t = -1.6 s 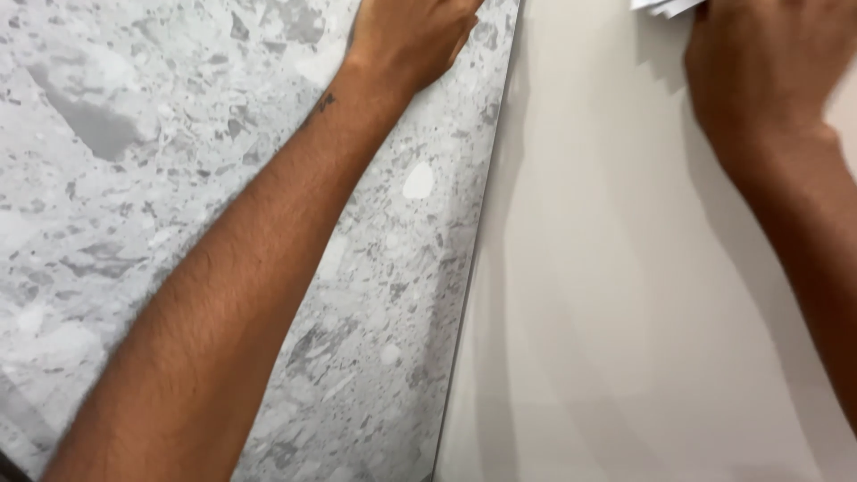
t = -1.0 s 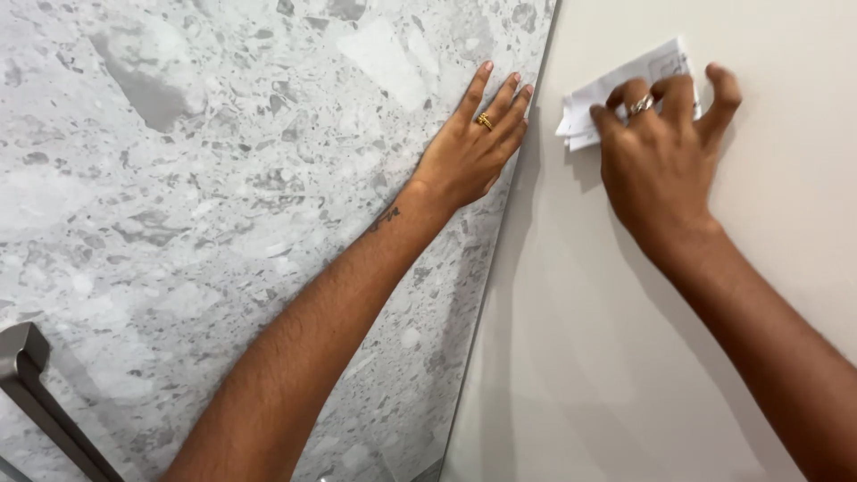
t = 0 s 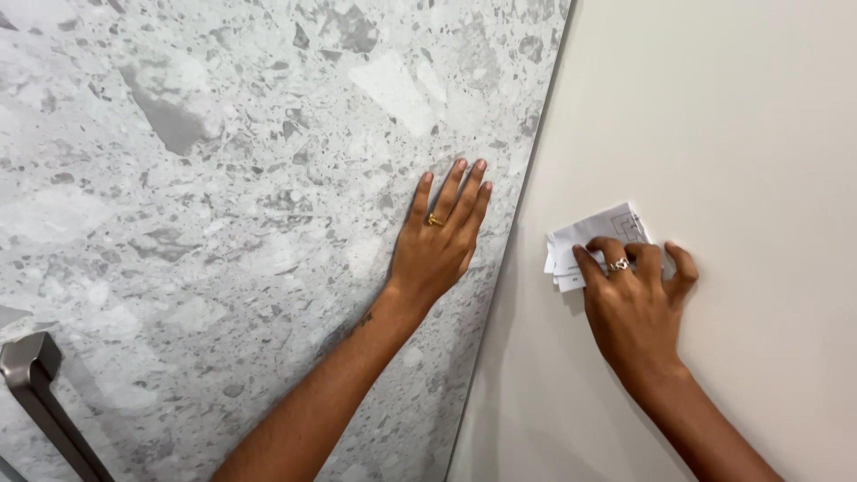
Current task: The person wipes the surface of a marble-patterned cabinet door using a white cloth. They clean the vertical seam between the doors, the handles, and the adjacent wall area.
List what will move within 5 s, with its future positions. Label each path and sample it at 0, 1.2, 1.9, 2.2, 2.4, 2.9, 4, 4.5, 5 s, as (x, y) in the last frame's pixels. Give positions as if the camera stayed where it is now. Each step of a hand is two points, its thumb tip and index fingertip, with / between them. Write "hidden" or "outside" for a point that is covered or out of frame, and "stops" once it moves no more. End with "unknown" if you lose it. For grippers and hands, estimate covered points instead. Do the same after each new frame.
folded white printed paper: (599, 241) (571, 322) (560, 363) (552, 380) (545, 387) (527, 315) hidden outside outside
left hand: (467, 223)/(486, 184) (430, 327)/(455, 291) (435, 327)/(454, 291) (434, 328)/(453, 291) (435, 329)/(454, 291) (434, 330)/(452, 291) outside outside outside
right hand: (601, 267)/(587, 252) (580, 349)/(566, 327) (564, 382)/(555, 362) (557, 399)/(550, 379) (549, 409)/(541, 387) (538, 338)/(525, 320) unknown

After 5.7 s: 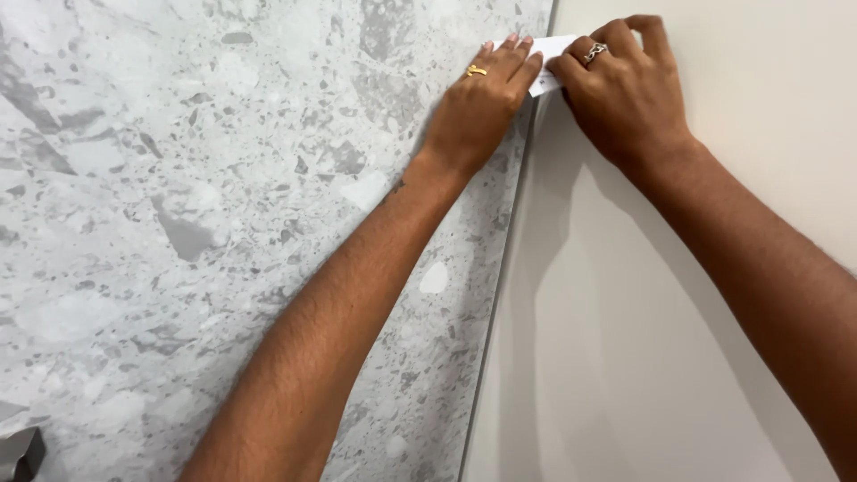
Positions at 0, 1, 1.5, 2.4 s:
folded white printed paper: (549, 60) (527, 130) (529, 185) (505, 270)
left hand: (509, 74)/(533, 49) (491, 141)/(499, 147) (500, 193)/(494, 203) (475, 279)/(472, 281)
right hand: (562, 65)/(565, 62) (545, 139)/(542, 153) (546, 202)/(544, 209) (515, 288)/(507, 280)

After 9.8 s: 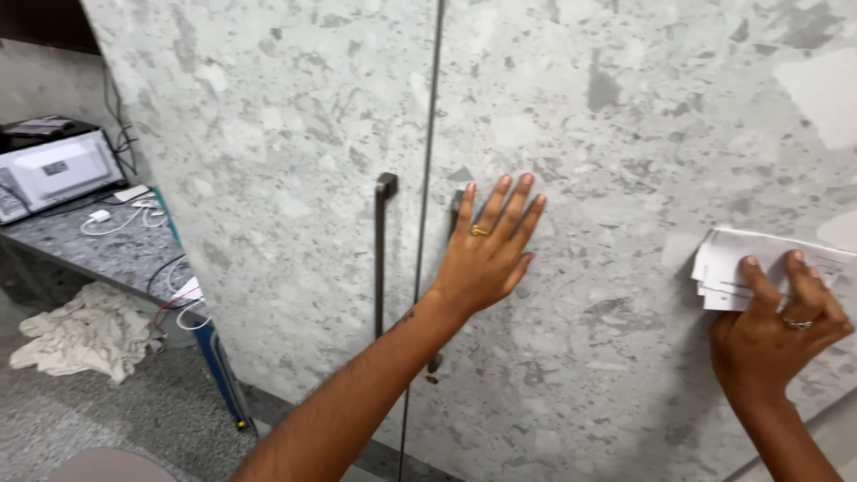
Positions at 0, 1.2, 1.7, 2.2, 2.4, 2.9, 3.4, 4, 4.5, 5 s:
folded white printed paper: (770, 268) outside (467, 15) outside outside outside (315, 4) (311, 3) outside outside
left hand: (530, 252)/(541, 198) (365, 68)/outside (304, 7)/outside outside (296, 1)/outside (237, 39)/outside (210, 33)/outside (201, 33)/outside (196, 35)/outside (193, 15)/outside
right hand: (740, 294)/(751, 279) (544, 13)/outside (483, 45)/(451, 20) (535, 4)/outside (511, 2)/outside (406, 9)/outside (324, 32)/(307, 12) (330, 27)/(298, 5) (336, 21)/(308, 3) (359, 25)/(332, 2)

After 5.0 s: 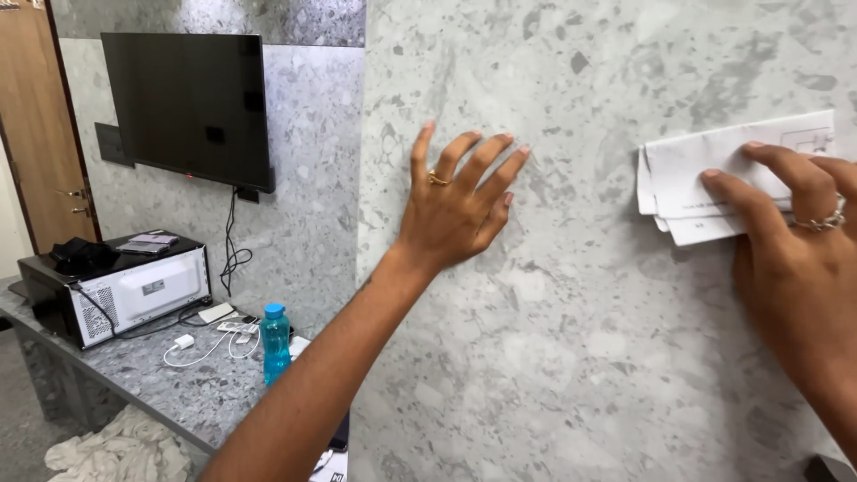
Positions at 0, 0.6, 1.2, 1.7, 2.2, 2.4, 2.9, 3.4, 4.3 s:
folded white printed paper: (734, 175) (616, 115) (465, 144) (433, 94) (457, 79) (467, 50) (490, 32) (493, 62) (498, 96)
left hand: (505, 194)/(524, 154) (431, 128)/(450, 92) (385, 168)/(399, 115) (379, 139)/(427, 102) (466, 136)/(470, 104) (477, 143)/(477, 115) (461, 146)/(468, 124) (463, 157)/(472, 133) (434, 126)/(436, 95)
right hand: (755, 221)/(728, 195) (605, 166)/(591, 128) (465, 190)/(447, 147) (427, 134)/(425, 130) (448, 109)/(460, 111) (457, 100)/(473, 102) (507, 33)/(513, 24) (506, 7)/(504, 5) (495, 104)/(492, 96)

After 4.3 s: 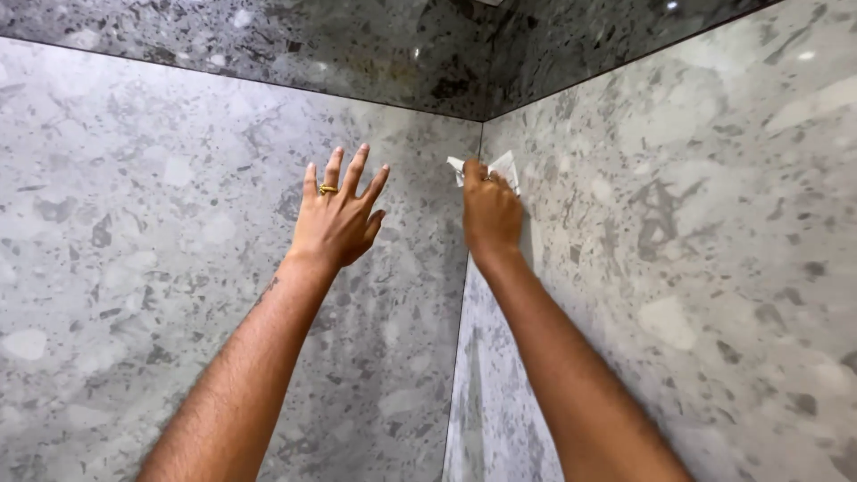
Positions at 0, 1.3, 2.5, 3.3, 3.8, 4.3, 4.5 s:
folded white printed paper: (487, 171) (412, 182) (275, 96) (412, 174) (387, 192) (356, 220) (389, 222)
left hand: (382, 214)/(386, 165) (294, 238)/(251, 159) (290, 261)/(248, 168) (290, 261)/(243, 165) (292, 256)/(243, 159) (284, 258)/(245, 161) (284, 256)/(245, 160)
right hand: (482, 183)/(478, 171) (423, 206)/(396, 178) (286, 108)/(257, 93) (416, 188)/(394, 179) (385, 212)/(368, 184) (359, 232)/(340, 232) (392, 238)/(374, 237)

